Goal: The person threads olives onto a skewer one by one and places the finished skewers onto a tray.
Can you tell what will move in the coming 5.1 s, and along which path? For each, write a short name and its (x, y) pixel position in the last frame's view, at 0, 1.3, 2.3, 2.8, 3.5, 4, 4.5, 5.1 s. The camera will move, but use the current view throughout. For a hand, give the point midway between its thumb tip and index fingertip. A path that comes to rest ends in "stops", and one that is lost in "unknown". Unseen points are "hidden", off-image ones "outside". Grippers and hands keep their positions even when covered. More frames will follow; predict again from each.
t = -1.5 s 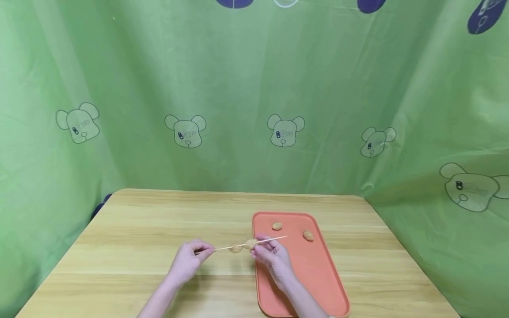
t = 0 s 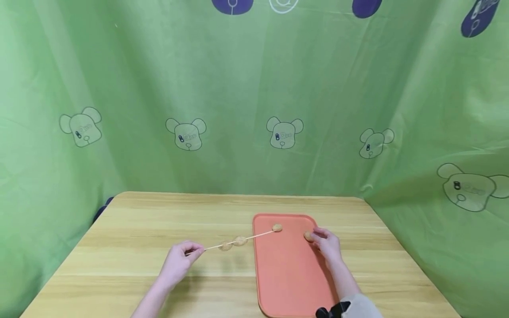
yellow-green olive: (309, 237) (308, 239) (295, 237) (291, 237) (286, 238) (286, 240) (283, 241) (280, 240)
right hand: (322, 230) (322, 235) (309, 233) (303, 236) (299, 237) (300, 238) (296, 242) (293, 240)

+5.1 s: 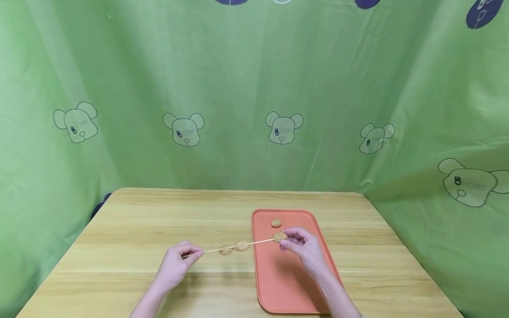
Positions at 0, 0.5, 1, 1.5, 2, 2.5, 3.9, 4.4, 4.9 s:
yellow-green olive: (280, 237) (277, 237) (276, 237) (272, 236) (270, 236) (270, 238) (269, 237) (266, 237) (263, 239)
right hand: (293, 237) (291, 237) (289, 238) (286, 236) (284, 237) (283, 238) (285, 235) (282, 236) (279, 238)

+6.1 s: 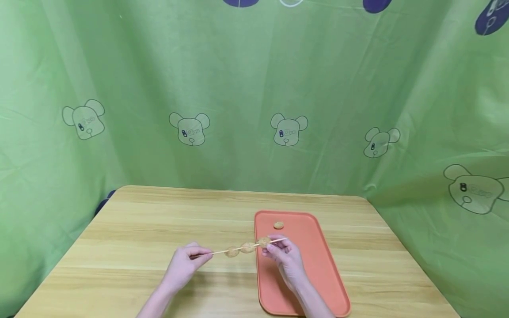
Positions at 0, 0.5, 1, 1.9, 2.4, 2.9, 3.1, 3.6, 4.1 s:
wooden skewer with olives: (239, 249) (238, 247) (235, 247) (230, 245) (226, 245) (225, 244) stops
yellow-green olive: (264, 242) (264, 243) (261, 242) (255, 241) (251, 240) (248, 240) stops
left hand: (226, 254) (225, 251) (222, 250) (217, 249) (214, 249) (212, 248) stops
right hand: (280, 240) (281, 240) (297, 233) (301, 220) unknown

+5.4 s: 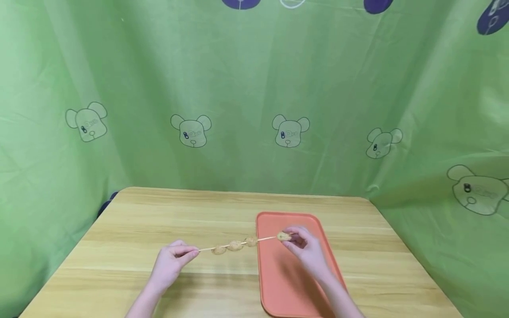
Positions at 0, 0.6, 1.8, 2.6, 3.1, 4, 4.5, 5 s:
wooden skewer with olives: (227, 246) (229, 248) (229, 250) (231, 252) (233, 253) (236, 254) (241, 256) (245, 259)
yellow-green olive: (251, 241) (254, 244) (253, 247) (256, 247) (257, 248) (260, 249) (265, 249) (268, 248)
yellow-green olive: (284, 236) (281, 240) (272, 243) (271, 244) (272, 245) (274, 247) (279, 243) (282, 241)
left hand: (212, 251) (215, 252) (214, 255) (217, 255) (219, 256) (223, 257) (227, 260) (232, 268)
right hand: (295, 235) (292, 238) (284, 242) (283, 242) (284, 244) (287, 245) (291, 243) (295, 241)

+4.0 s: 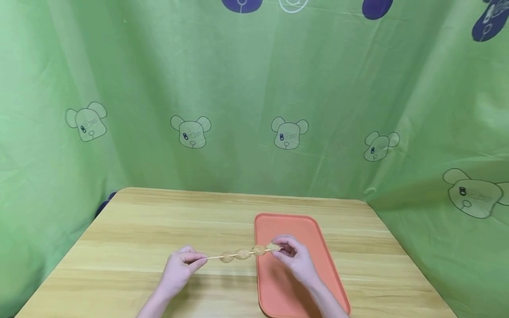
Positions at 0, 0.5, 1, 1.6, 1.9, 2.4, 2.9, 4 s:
wooden skewer with olives: (235, 255) (240, 257) (244, 259) (253, 264) (261, 266) (278, 271) (284, 261) hidden
yellow-green olive: (258, 250) (264, 250) (267, 249) (271, 246) (275, 245) (289, 249) (290, 235) hidden
yellow-green olive: (273, 247) (278, 244) (280, 242) (281, 235) (284, 232) (295, 236) (293, 224) hidden
left hand: (221, 258) (226, 260) (231, 269) (244, 286) (254, 294) (277, 301) (291, 286) unknown
right hand: (285, 246) (290, 245) (293, 242) (295, 234) (298, 232) (311, 234) (335, 248) unknown

